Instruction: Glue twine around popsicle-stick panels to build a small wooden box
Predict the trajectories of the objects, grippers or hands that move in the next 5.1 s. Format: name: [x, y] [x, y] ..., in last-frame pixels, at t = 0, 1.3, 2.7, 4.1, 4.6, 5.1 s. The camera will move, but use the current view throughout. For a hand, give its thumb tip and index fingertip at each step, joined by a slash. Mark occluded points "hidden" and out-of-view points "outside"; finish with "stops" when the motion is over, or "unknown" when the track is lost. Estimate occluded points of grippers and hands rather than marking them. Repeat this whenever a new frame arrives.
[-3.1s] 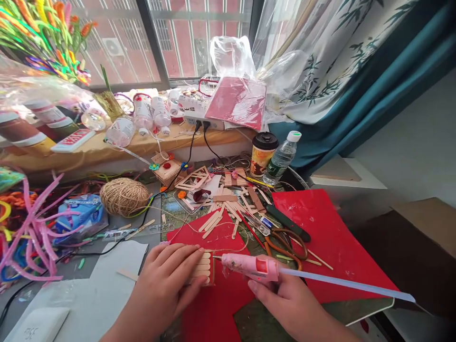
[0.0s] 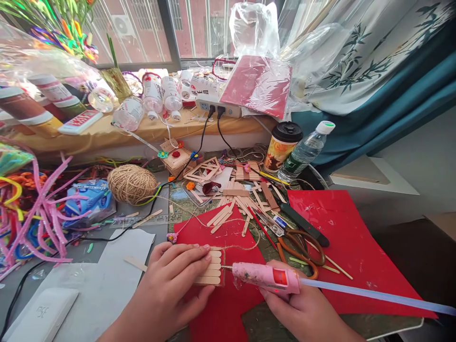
pink hot glue gun: [272, 277] [274, 284] [390, 273] [374, 259] stops
strand of jute twine: [244, 248] [244, 248] [244, 248] [228, 245] [226, 258] [226, 276]
right hand: [261, 283]/[262, 295] [262, 292]/[268, 304] [359, 272]/[354, 270] [235, 252]/[225, 246] [237, 269]/[228, 267] [231, 287]/[227, 285]

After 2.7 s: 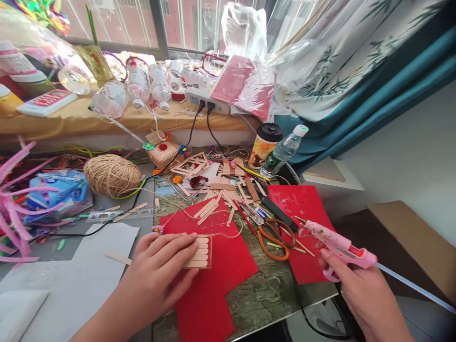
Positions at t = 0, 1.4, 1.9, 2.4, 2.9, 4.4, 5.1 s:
pink hot glue gun: [342, 248] [332, 238] stops
strand of jute twine: [228, 235] [216, 234] [214, 245] [213, 260] [212, 263] [211, 264] [227, 243]
right hand: [321, 250]/[318, 249] [223, 238]/[213, 233] [224, 252]/[216, 251] [218, 268]/[215, 267] [215, 273]/[213, 274] [216, 283]/[206, 281] [242, 242]/[238, 241]

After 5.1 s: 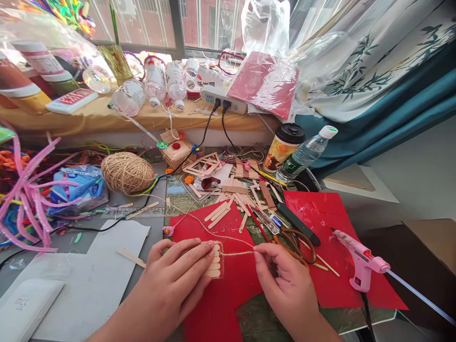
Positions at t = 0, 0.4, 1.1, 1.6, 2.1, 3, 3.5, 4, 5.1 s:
strand of jute twine: [240, 253] [242, 236] [237, 255] [230, 271] [222, 276] [224, 272] stops
right hand: [258, 255]/[253, 253] [260, 231]/[256, 228] [253, 264]/[244, 262] [246, 295]/[234, 287] [230, 299]/[222, 296] [222, 281]/[222, 255] [228, 276]/[219, 254] stops

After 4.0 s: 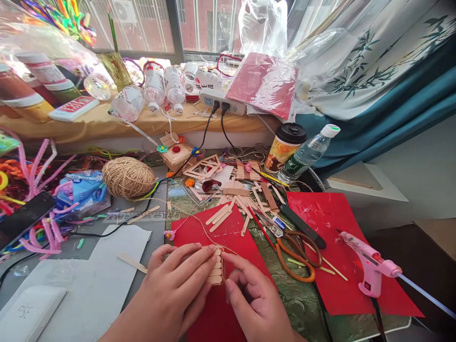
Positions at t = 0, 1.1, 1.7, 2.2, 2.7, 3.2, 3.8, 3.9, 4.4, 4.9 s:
popsicle-stick box: [213, 269] [213, 269] [212, 269] [213, 268] [212, 268] [212, 268] [213, 268] [213, 269] [208, 266] [196, 277]
strand of jute twine: [224, 276] [224, 276] [226, 280] [236, 257] [235, 266] [233, 270] [234, 273] [232, 274] [234, 272] [233, 257]
left hand: [205, 276]/[223, 260] [206, 275]/[222, 261] [206, 275]/[224, 260] [209, 277]/[220, 267] [207, 277]/[221, 264] [207, 276]/[221, 263] [209, 278]/[220, 264] [209, 277]/[219, 265] [207, 274]/[216, 255] [197, 253]/[210, 250]
right hand: [226, 281]/[219, 255] [226, 283]/[220, 258] [229, 292]/[221, 267] [229, 307]/[222, 268] [214, 327]/[226, 270] [211, 335]/[217, 275] [216, 331]/[221, 286] [218, 328]/[216, 286] [222, 329]/[219, 286] [227, 305]/[224, 272]

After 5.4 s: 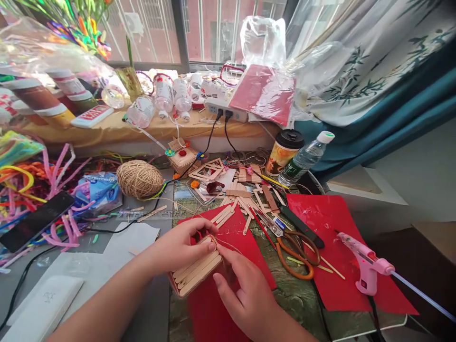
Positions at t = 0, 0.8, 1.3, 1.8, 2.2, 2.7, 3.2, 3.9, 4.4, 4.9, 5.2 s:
pink hot glue gun: [368, 260] [368, 260] [368, 260] [368, 260] [368, 260] [368, 260] [368, 260] [368, 260] [368, 260] [369, 271] [280, 281]
popsicle-stick box: [195, 269] [194, 266] [195, 264] [196, 267] [199, 268] [201, 278] [202, 279] [203, 280] [203, 277] [201, 276] [199, 273]
strand of jute twine: [225, 243] [223, 243] [215, 238] [228, 241] [228, 242] [228, 254] [231, 253] [238, 247] [242, 256] [236, 257] [236, 257]
left hand: [216, 242]/[218, 233] [213, 234]/[215, 241] [208, 219]/[204, 225] [217, 233]/[215, 237] [214, 226]/[213, 236] [223, 255]/[228, 253] [222, 254]/[228, 254] [221, 253]/[228, 248] [220, 254]/[226, 244] [216, 250]/[224, 246] [215, 249]/[221, 243]
right hand: [218, 275]/[214, 246] [219, 275]/[214, 247] [221, 266]/[218, 245] [219, 267]/[216, 245] [224, 269]/[223, 252] [233, 260]/[230, 254] [238, 259]/[230, 252] [254, 250]/[245, 246] [372, 284]/[391, 291] [347, 269]/[340, 263] [269, 291]/[266, 294]

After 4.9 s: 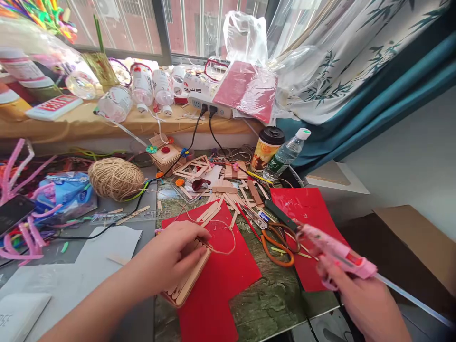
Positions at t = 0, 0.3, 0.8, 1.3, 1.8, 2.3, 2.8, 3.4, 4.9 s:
pink hot glue gun: [340, 255] [264, 272] [256, 270] stops
strand of jute twine: [222, 253] [222, 253] [226, 230] stops
right hand: [322, 255]/[316, 250] [254, 282]/[251, 286] [244, 277]/[242, 278] [243, 275]/[242, 280] [242, 276]/[243, 281] stops

